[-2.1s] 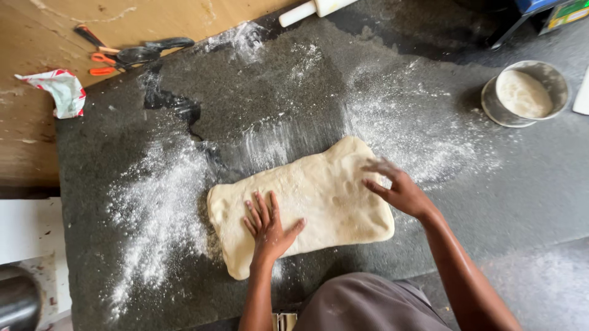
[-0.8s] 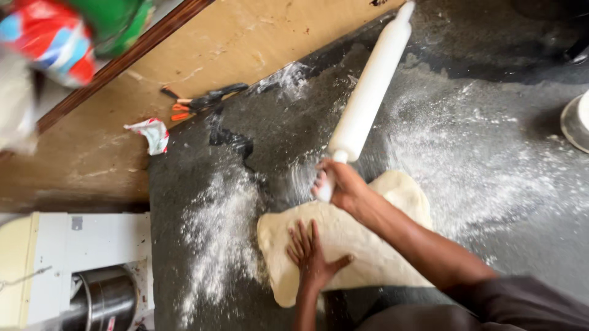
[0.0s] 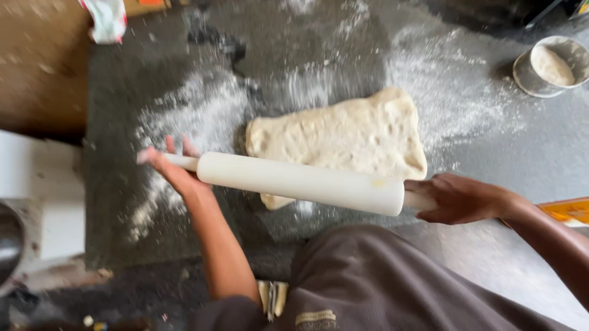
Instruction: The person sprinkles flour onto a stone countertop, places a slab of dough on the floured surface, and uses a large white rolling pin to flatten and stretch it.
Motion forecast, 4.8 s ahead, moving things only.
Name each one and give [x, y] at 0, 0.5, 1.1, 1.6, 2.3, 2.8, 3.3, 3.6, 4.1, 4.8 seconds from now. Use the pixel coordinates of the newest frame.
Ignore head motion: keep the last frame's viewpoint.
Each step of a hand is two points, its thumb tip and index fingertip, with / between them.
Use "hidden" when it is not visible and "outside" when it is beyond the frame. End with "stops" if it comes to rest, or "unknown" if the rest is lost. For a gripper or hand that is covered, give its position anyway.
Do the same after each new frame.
large white rolling pin: [300, 184] [336, 161] [339, 131] [343, 153] [346, 129] [347, 146] [332, 152] [338, 131] [319, 161] [351, 158]
left hand: [144, 165]/[164, 143] [245, 169]/[229, 188] [249, 127]/[241, 146] [254, 147]/[247, 165] [226, 108]/[235, 137] [252, 128]/[244, 152] [244, 142]/[232, 165] [252, 116]/[237, 138] [235, 142]/[225, 166] [242, 141]/[250, 164]
right hand: [416, 220]/[395, 188] [436, 110]/[447, 126] [441, 92]/[446, 112] [436, 100]/[445, 128] [446, 89]/[447, 109] [442, 102]/[442, 123] [412, 112]/[426, 129] [414, 87]/[425, 109] [405, 119]/[415, 140] [438, 120]/[448, 142]

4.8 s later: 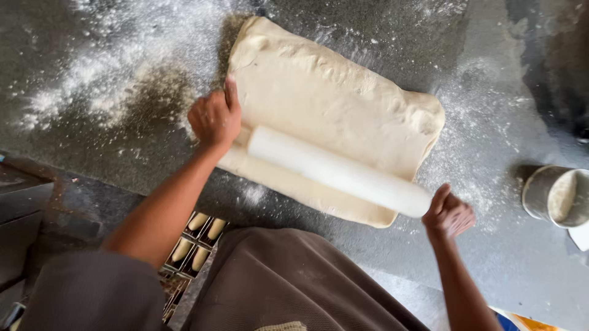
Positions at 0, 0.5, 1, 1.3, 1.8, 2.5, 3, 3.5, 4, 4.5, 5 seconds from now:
large white rolling pin: [339, 172] [357, 123] [366, 136] [349, 151] [361, 73] [353, 136] [362, 158] [387, 106] [378, 169] [305, 160] [210, 214]
left hand: [229, 79]/[225, 112] [252, 43]/[244, 67] [272, 90]/[246, 106] [253, 83]/[232, 102] outside/[240, 22] [251, 74]/[230, 100] [247, 63]/[246, 95] [266, 20]/[263, 42] [275, 119]/[264, 142] [184, 190]/[176, 220] [128, 290]/[155, 309]
right hand: [443, 182]/[434, 204] [471, 140]/[458, 159] [464, 154]/[458, 173] [453, 163]/[448, 176] [483, 90]/[474, 113] [467, 153]/[461, 177] [477, 170]/[468, 190] [512, 124]/[495, 147] [478, 188]/[472, 201] [408, 107]/[425, 134] [228, 132]/[240, 140]

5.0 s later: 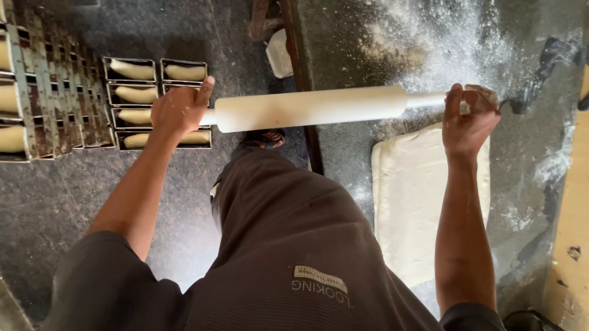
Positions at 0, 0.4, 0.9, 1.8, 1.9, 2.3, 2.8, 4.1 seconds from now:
large white rolling pin: [311, 109] [342, 35] outside outside stops
left hand: [213, 83]/[198, 121] [243, 57]/[239, 84] outside [414, 118]/[395, 93] [431, 120]/[416, 94] [454, 113]/[443, 83] [492, 94]/[511, 53] outside
right hand: [461, 87]/[451, 100] [452, 142]/[434, 147] [449, 259]/[439, 255] [417, 239]/[423, 250] [423, 244]/[427, 252] [413, 269]/[424, 275] [485, 229]/[503, 248] [449, 284]/[453, 299]

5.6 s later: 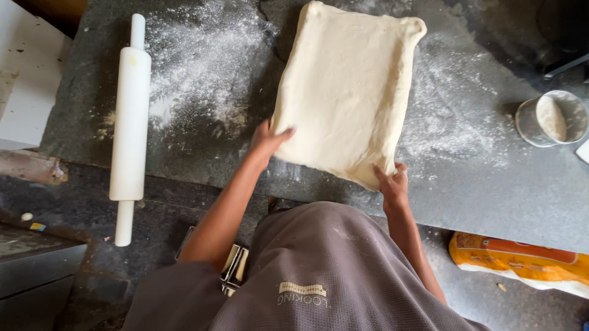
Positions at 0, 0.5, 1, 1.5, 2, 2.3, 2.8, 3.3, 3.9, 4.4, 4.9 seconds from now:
large white rolling pin: [131, 124] [131, 124] [131, 124] [151, 139] [203, 137] [226, 146] [252, 175] [259, 175] [357, 134] stops
left hand: [294, 132]/[282, 126] [289, 154]/[280, 148] [195, 139]/[180, 135] [170, 202]/[155, 219] [188, 210]/[174, 212] [184, 215]/[173, 214] [184, 225]/[183, 221] [190, 207]/[185, 197] [286, 95]/[267, 113] stops
right hand: [378, 166]/[390, 162] [379, 175]/[389, 171] [351, 138]/[373, 129] [319, 149]/[335, 135] [276, 129]/[281, 104] [261, 98]/[262, 71] [301, 98]/[316, 109] [330, 117]/[347, 135] [441, 128]/[442, 145] [446, 123]/[442, 145] [447, 129]/[443, 151]

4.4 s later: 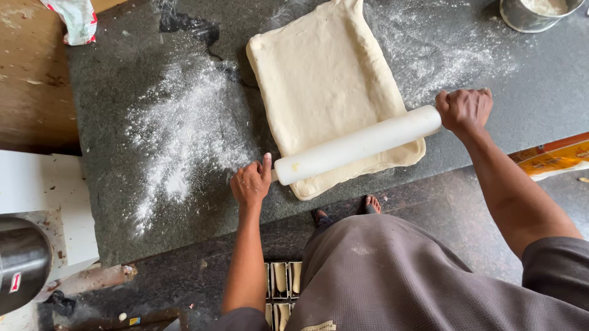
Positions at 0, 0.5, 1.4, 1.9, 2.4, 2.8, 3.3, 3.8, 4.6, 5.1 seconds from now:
large white rolling pin: [358, 145] [360, 147] [350, 139] [337, 81] [343, 104] [350, 170] [345, 148] [322, 68] [357, 192] [322, 5]
left hand: [268, 155]/[262, 176] [268, 155]/[262, 174] [257, 146]/[252, 155] [246, 79]/[242, 93] [240, 114]/[240, 119] [253, 184]/[250, 188] [253, 153]/[248, 155] [229, 93]/[225, 92] [265, 198]/[260, 202] [223, 12]/[215, 13]
right hand: [446, 91]/[452, 113] [450, 96]/[456, 120] [443, 103]/[448, 119] [430, 50]/[435, 64] [451, 82]/[456, 75] [450, 135]/[450, 136] [440, 120]/[446, 132] [430, 54]/[439, 62] [453, 158]/[461, 171] outside

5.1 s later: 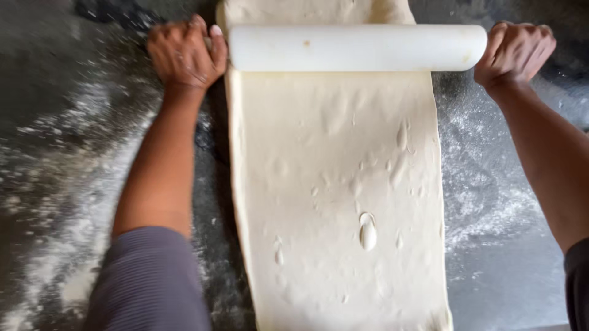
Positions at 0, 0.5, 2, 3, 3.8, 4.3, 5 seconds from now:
large white rolling pin: [357, 48] [368, 229] [343, 277] outside [347, 242] [313, 107] [380, 143]
left hand: [209, 33]/[197, 27] [240, 236]/[229, 237] [228, 283]/[226, 286] unknown
right hand: [515, 57]/[511, 75] [501, 195]/[497, 203] [457, 238]/[461, 248] outside [468, 193]/[476, 205] [469, 64]/[481, 55] [499, 91]/[513, 85]

